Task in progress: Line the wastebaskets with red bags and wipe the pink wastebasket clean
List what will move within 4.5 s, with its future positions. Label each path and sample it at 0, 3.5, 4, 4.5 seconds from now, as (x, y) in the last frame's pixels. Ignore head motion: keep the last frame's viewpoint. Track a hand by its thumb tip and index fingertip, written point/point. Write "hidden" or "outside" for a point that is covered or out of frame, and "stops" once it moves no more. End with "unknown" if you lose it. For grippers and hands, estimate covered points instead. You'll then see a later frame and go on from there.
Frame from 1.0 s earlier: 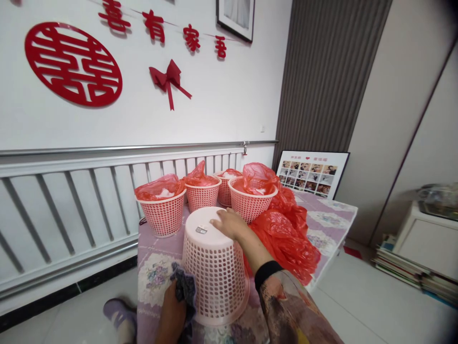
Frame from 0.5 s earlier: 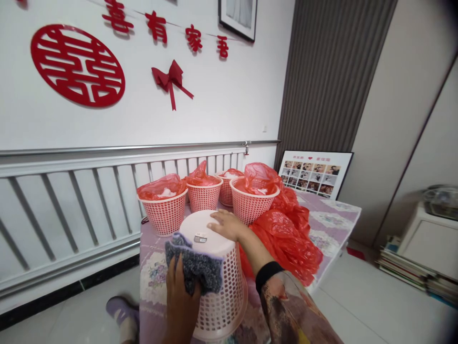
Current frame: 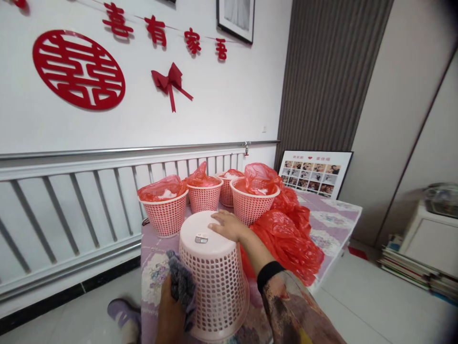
gray cleaning cloth: (182, 285) hidden (171, 262) (168, 276)

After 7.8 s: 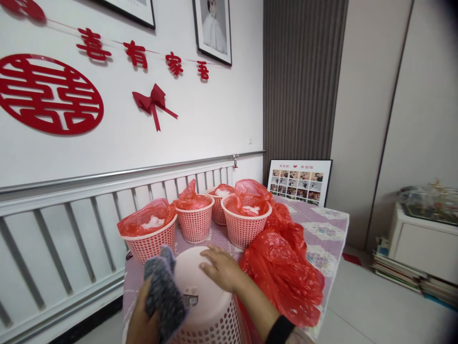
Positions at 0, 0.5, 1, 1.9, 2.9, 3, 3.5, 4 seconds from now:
pink perforated wastebasket with sticker: (203, 306) (204, 307) (206, 308) (214, 302) (206, 326) (202, 328) (198, 313) (193, 311)
gray cleaning cloth: (165, 291) (200, 254) (202, 257) (193, 265) (192, 257) (192, 253) (198, 261) (206, 280)
right hand: (201, 265)/(201, 253) (202, 262)/(204, 241) (203, 263)/(208, 236) (201, 244)/(203, 231) (198, 268)/(200, 258) (198, 267)/(200, 258) (203, 267)/(203, 262) (213, 299)/(209, 286)

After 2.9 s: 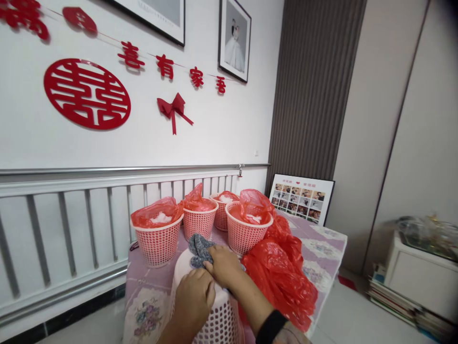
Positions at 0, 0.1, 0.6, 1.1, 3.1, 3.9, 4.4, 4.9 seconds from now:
pink perforated wastebasket with sticker: (211, 311) (208, 312) (203, 301) (197, 300) (203, 302) (204, 301) (206, 304) (184, 300)
gray cleaning cloth: (201, 251) (201, 248) (206, 256) (213, 272) (243, 317) (240, 321) (244, 323) (220, 317)
left hand: (207, 278)/(211, 284) (203, 263)/(207, 268) (202, 245)/(199, 237) (205, 249)/(202, 232) (202, 254)/(201, 247) (200, 255)/(200, 246) (201, 254)/(200, 246) (192, 262)/(194, 252)
right hand: (206, 262)/(207, 254) (206, 260)/(207, 254) (211, 261)/(210, 257) (218, 288)/(215, 278) (244, 316)/(238, 309) (238, 322)/(237, 313) (240, 317)/(237, 309) (213, 343)/(222, 319)

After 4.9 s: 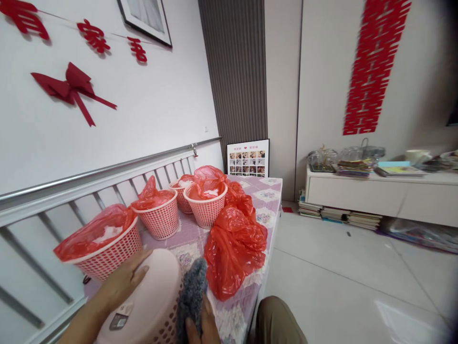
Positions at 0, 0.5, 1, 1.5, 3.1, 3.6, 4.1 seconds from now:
pink perforated wastebasket with sticker: (148, 306) (164, 304) (159, 306) (155, 312) (162, 290) (161, 286) (161, 283)
gray cleaning cloth: (192, 295) (213, 297) (203, 297) (200, 297) (208, 281) (214, 272) (214, 272)
pile of red plastic bags: (235, 245) (235, 245) (235, 245) (235, 245) (235, 245) (237, 232) (239, 225)
left hand: (148, 265)/(152, 252) (153, 264)/(155, 250) (151, 274)/(148, 258) (147, 278)/(147, 259) (145, 282)/(145, 263) unknown
right hand: (188, 324)/(195, 296) (209, 303)/(208, 293) (199, 306)/(201, 291) (195, 300)/(195, 289) (224, 282)/(219, 279) unknown

